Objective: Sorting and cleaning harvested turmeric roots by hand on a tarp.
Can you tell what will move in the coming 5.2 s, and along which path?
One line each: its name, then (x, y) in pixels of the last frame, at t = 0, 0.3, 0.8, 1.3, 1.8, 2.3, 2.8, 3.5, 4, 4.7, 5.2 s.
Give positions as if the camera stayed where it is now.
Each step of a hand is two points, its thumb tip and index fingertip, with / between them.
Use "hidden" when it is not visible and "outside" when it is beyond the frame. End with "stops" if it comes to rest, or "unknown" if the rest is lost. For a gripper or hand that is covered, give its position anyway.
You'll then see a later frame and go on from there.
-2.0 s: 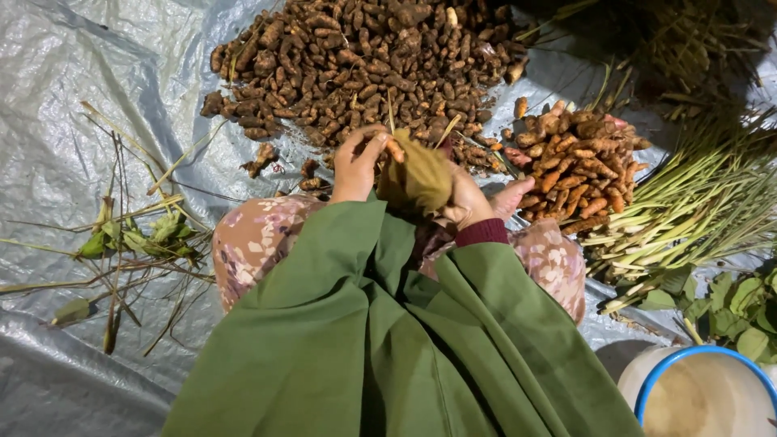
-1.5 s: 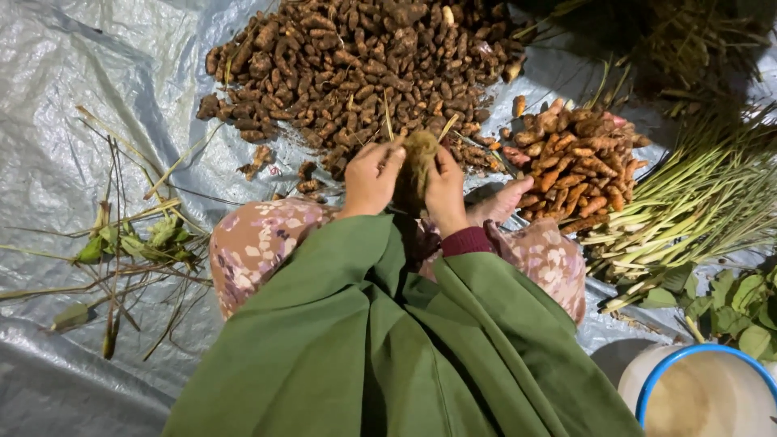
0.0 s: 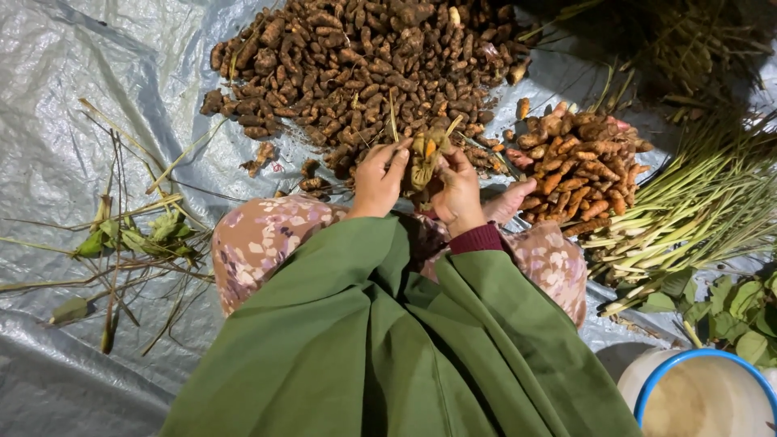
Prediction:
olive-brown cloth: (424, 165) (431, 177) (435, 167) (404, 183) (389, 195) (439, 196) (433, 187) (420, 168) (484, 177) (517, 181) (528, 178)
small orange turmeric root: (426, 147) (425, 159) (424, 146) (405, 137) (573, 187) hidden hidden hidden hidden hidden hidden
maroon cloth: (446, 162) (446, 162) (446, 162) (446, 162) (446, 162) (446, 162) (446, 162) (446, 162) (446, 162) (428, 167) (388, 128)
left hand: (404, 150)/(408, 138) (419, 160)/(418, 141) (415, 153)/(414, 151) (397, 137)/(392, 132) (582, 203)/(573, 188) (471, 142)/(483, 103) (401, 115)/(388, 128) (408, 172)/(407, 180) (385, 177)/(370, 185) (405, 152)/(417, 147) (348, 80)/(339, 77)
right hand: (439, 157)/(443, 151) (443, 156)/(448, 158) (450, 156)/(454, 147) (408, 177)/(413, 170) (423, 176)/(422, 169) (384, 179)/(385, 168) (393, 195)/(391, 180) (423, 164)/(431, 145) (544, 156)/(531, 147) (579, 161)/(562, 146) (590, 167)/(575, 148)

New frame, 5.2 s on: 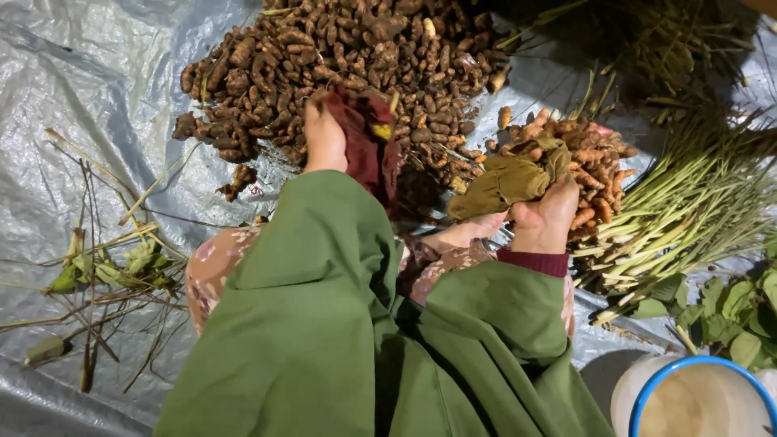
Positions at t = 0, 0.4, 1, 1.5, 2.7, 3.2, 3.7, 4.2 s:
olive-brown cloth: (510, 181) (512, 181) (514, 179) (512, 179) (496, 182) (488, 183) (483, 181) (476, 179)
maroon cloth: (367, 140) (323, 99) (292, 104) stops
left hand: (324, 94)/(315, 90) (294, 77)/(283, 45) (347, 145)/(361, 112) (370, 194)/(364, 188) (388, 175)/(382, 170) (380, 141)/(381, 131) (371, 115)/(378, 97) (378, 137)/(377, 126)
right hand: (570, 168)/(554, 150) (563, 166)/(557, 146) (573, 164)/(558, 152) (574, 163)/(555, 148) (546, 159)/(533, 148) (541, 159)/(525, 146) (530, 162)/(508, 151) (525, 159)/(500, 147)

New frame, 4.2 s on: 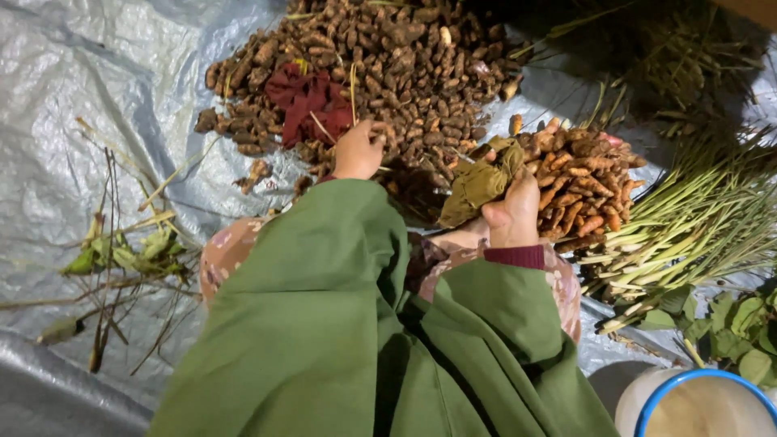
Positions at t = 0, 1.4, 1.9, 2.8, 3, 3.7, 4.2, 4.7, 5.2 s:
olive-brown cloth: (481, 185) (465, 175) (447, 176) (414, 155) (419, 181) (417, 181) (423, 168) (438, 183) (437, 187)
long brown turmeric root: (378, 134) (396, 164) (408, 168) (409, 175) (407, 187) (406, 186) (410, 178) (416, 174) (419, 169)
left hand: (386, 141)/(385, 130) (402, 177)/(398, 157) (411, 182)/(405, 165) (412, 191)/(416, 185) (423, 202)/(421, 187) (421, 202)/(420, 192) (410, 187)/(411, 179) (409, 180)/(416, 184) (415, 188)/(419, 185)
right hand: (529, 166)/(505, 154) (498, 154)/(501, 156) (459, 161)/(458, 148) (419, 171)/(428, 157) (431, 165)/(431, 166) (425, 165)/(427, 169) (414, 173)/(430, 161) (454, 153)/(441, 165) (457, 158)/(447, 160)

